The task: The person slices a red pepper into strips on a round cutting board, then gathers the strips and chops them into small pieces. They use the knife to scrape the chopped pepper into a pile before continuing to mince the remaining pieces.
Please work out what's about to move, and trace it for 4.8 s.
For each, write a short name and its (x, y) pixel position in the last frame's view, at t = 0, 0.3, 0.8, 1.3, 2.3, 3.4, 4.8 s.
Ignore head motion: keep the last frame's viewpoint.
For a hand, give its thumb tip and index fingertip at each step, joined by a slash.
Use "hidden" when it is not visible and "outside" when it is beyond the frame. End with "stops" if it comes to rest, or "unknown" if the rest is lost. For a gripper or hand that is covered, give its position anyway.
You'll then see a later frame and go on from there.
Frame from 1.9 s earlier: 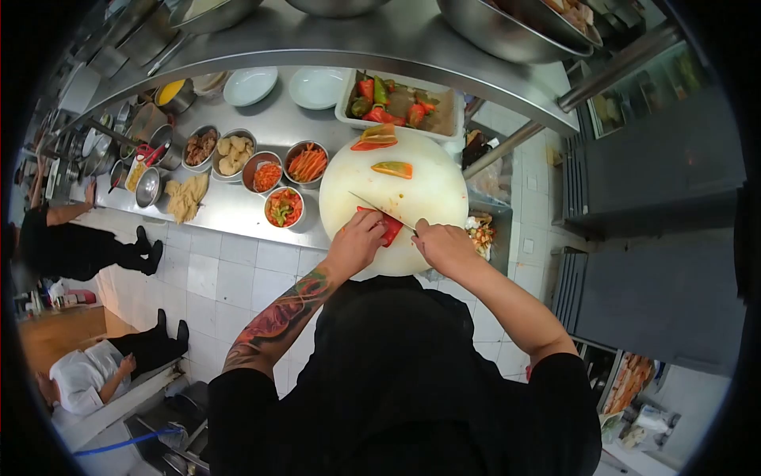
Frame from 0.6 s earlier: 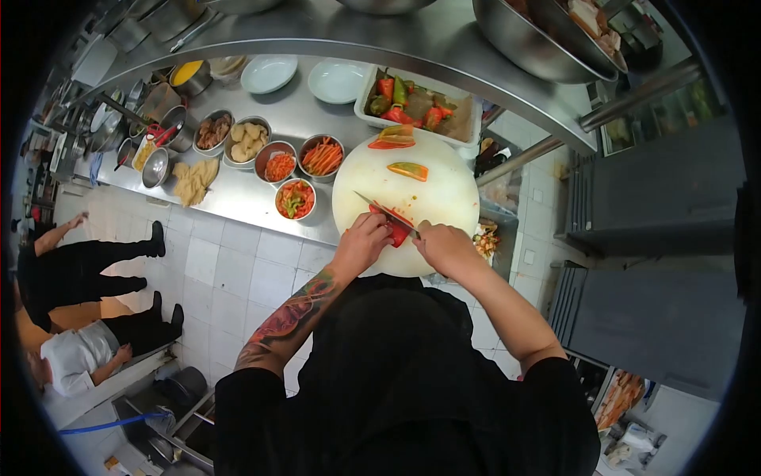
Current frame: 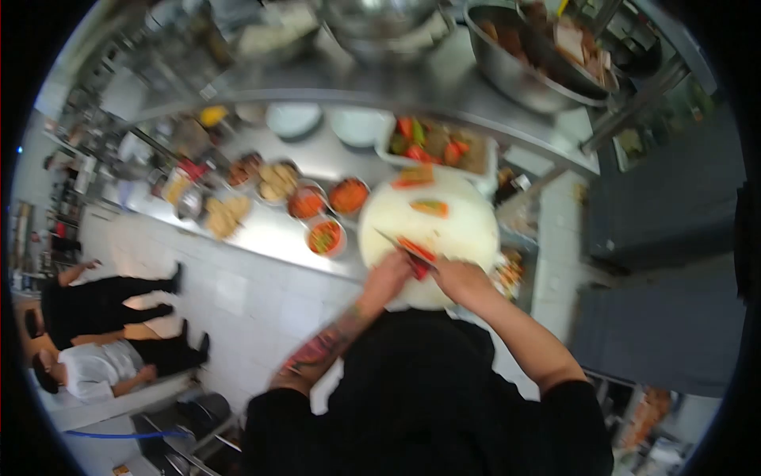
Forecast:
kitchen knife: (408, 251) (409, 255) (415, 262) (417, 261) (408, 257) (415, 260) (427, 257)
red pepper piece: (416, 258) (413, 258) (414, 260) (415, 259) (417, 258) (417, 251) (423, 243)
orange-green pepper piece: (430, 207) (430, 207) (430, 207) (430, 207) (430, 207) (430, 207) (413, 257)
right hand: (432, 274)/(441, 268) (439, 273)/(441, 274) (432, 273)/(435, 276) (439, 276)/(443, 275) (435, 281)/(443, 277) (437, 282)/(448, 278) (447, 281)/(457, 277)

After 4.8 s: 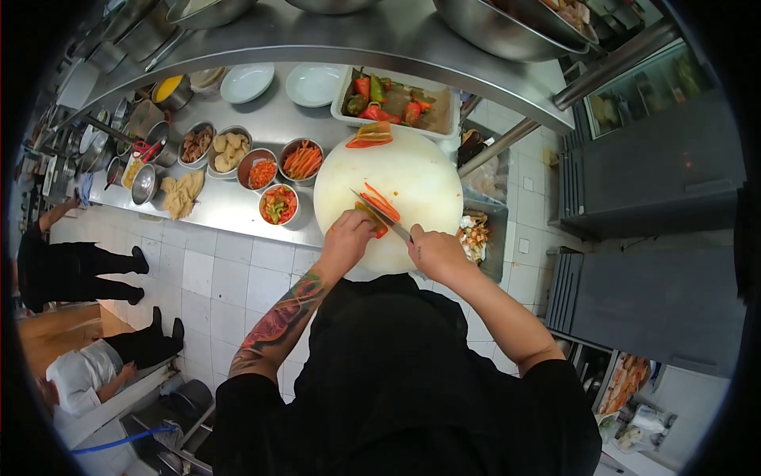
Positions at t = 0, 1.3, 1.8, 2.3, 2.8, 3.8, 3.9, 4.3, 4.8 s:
kitchen knife: (386, 219) (370, 214) (366, 213) (364, 216) (375, 227) (371, 236) (370, 234) (388, 228) (387, 212)
red pepper piece: (382, 202) (382, 202) (382, 202) (382, 202) (382, 202) (382, 202) (382, 202) (383, 204) (396, 196)
orange-green pepper piece: (372, 220) (370, 220) (367, 218) (364, 217) (375, 205) stops
yellow-green pepper piece: (375, 131) (375, 131) (375, 131) (375, 131) (375, 131) (383, 128) (381, 125) (346, 220) (376, 222)
left hand: (373, 234)/(373, 226) (363, 229)/(364, 227) (363, 229)/(364, 226) (362, 233)/(363, 228) (358, 238)/(361, 227) (372, 137)/(375, 130) (369, 135)/(371, 126) (340, 206)/(344, 205) (375, 236)/(376, 223)
right hand: (409, 244)/(420, 239) (394, 239)/(402, 236) (391, 235)/(399, 234) (388, 242)/(399, 239) (400, 266)/(396, 239) (391, 263)/(389, 246) (389, 261)/(388, 245) (406, 247)/(412, 242) (410, 240)/(421, 235)

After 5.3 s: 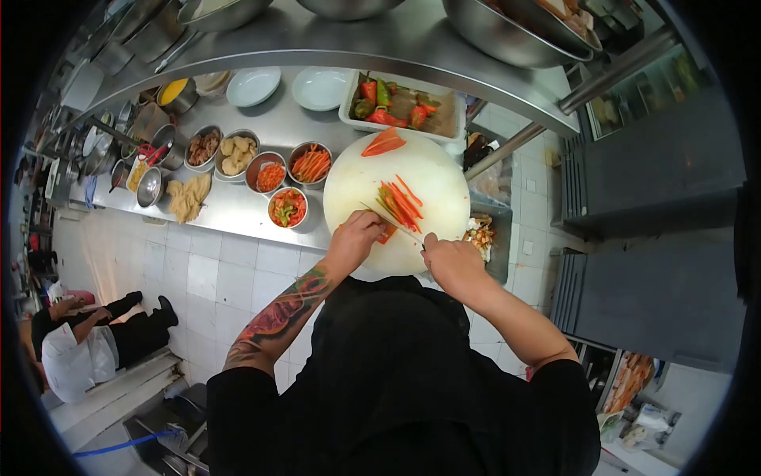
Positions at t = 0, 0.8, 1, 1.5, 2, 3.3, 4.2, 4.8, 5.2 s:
kitchen knife: (395, 224) (385, 221) (385, 221) (381, 221) (379, 226) (385, 229) (389, 242) (400, 220) (392, 217)
yellow-green pepper piece: (383, 230) (383, 232) (382, 231) (382, 232) (382, 229) (380, 224) (380, 224) (395, 207) (394, 208)
red pepper piece: (384, 143) (384, 143) (384, 143) (384, 143) (384, 143) (384, 143) (386, 142) (358, 233) (384, 226)
left hand: (378, 235)/(382, 231) (377, 236)/(378, 232) (377, 237)/(377, 233) (376, 237)/(374, 232) (375, 238)/(373, 234) (370, 246)/(373, 239) (382, 146)/(382, 137) (360, 247)/(363, 234) (379, 240)/(384, 228)
right hand: (427, 253)/(435, 250) (412, 244)/(418, 242) (409, 244)/(417, 243) (404, 247)/(415, 243) (404, 249)/(415, 246) (408, 264)/(402, 238) (411, 269)/(410, 254) (422, 250)/(429, 241) (419, 247)/(428, 242)

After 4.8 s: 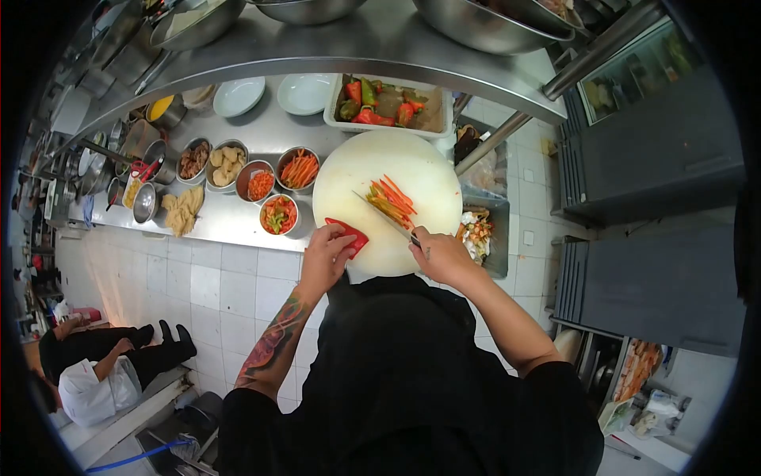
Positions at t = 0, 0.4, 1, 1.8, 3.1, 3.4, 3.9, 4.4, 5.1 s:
kitchen knife: (390, 220) (381, 218) (374, 216) (366, 213) (364, 226) (364, 228) (365, 232) (386, 225) (391, 253)
red pepper piece: (350, 236) (375, 226) (373, 229) (371, 229) (373, 224) stops
left hand: (352, 250)/(354, 237) (370, 242)/(375, 230) (367, 244)/(371, 231) (367, 244)/(367, 232) (368, 244)/(365, 239) (366, 245)/(364, 244) (366, 248)/(365, 245) (370, 243)/(375, 237) (371, 226)/(375, 212)
right hand: (413, 249)/(421, 240) (410, 247)/(420, 241) (402, 241)/(410, 239) (393, 243)/(402, 237) (389, 249)/(400, 246) (388, 251)/(401, 247) (388, 255)/(399, 251) (408, 258)/(408, 240) (409, 287)/(401, 263)

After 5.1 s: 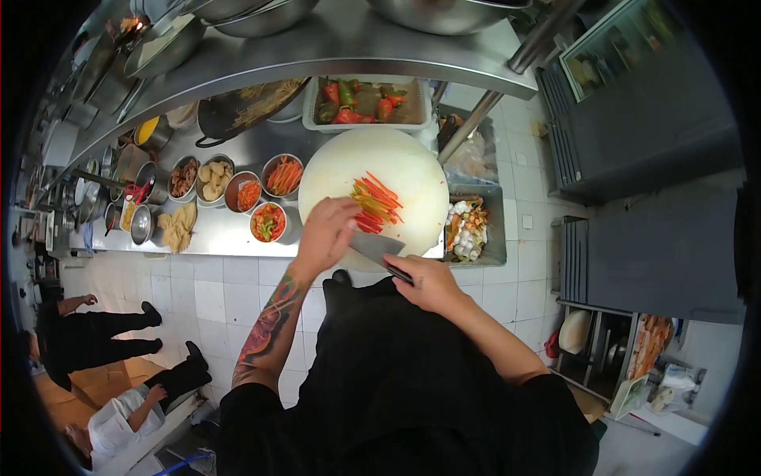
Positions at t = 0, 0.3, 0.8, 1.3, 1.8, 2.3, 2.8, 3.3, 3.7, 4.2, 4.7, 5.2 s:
kitchen knife: (378, 249) (469, 243) (418, 214) (407, 201) (407, 196) (397, 209) (414, 194) (418, 198) (415, 202) (388, 213) (380, 211) (373, 201)
bunch of pepper strips: (375, 203) (382, 208) (372, 206) (370, 210) (373, 209) (373, 212) (351, 218) (349, 218) (371, 214) stops
left hand: (355, 223)/(357, 210) (379, 225)/(398, 185) (371, 221)/(367, 191) (375, 234)/(348, 190) (384, 232)/(353, 187) (389, 227)/(367, 195) (401, 217)/(381, 197) (390, 201)/(374, 193) (366, 218)/(360, 213) (380, 229)/(358, 204) (370, 219)/(364, 210) (375, 227)/(365, 213)
right hand: (399, 281)/(388, 257) (473, 274)/(474, 251) (425, 247)/(427, 228) (418, 229)/(421, 204) (419, 225)/(419, 204) (416, 236)/(413, 218) (429, 226)/(429, 208) (432, 231)/(431, 213) (432, 231)/(429, 213) (411, 239)/(411, 224) (411, 236)/(423, 231) (401, 221)/(415, 216)

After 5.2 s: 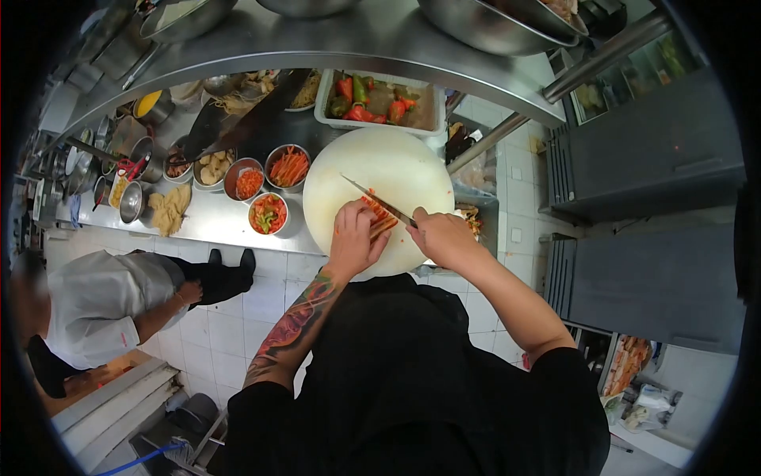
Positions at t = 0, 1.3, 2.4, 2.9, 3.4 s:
kitchen knife: (384, 205) (367, 206) (372, 217) (376, 225) (367, 227)
left hand: (381, 230)/(374, 216) (377, 232)/(368, 220) (370, 236)/(363, 228) (368, 239)/(362, 230) (366, 245)/(360, 235)
right hand: (410, 228)/(424, 224) (391, 225)/(399, 217) (400, 236)/(408, 230) (404, 245)/(411, 238) (394, 250)/(403, 242)

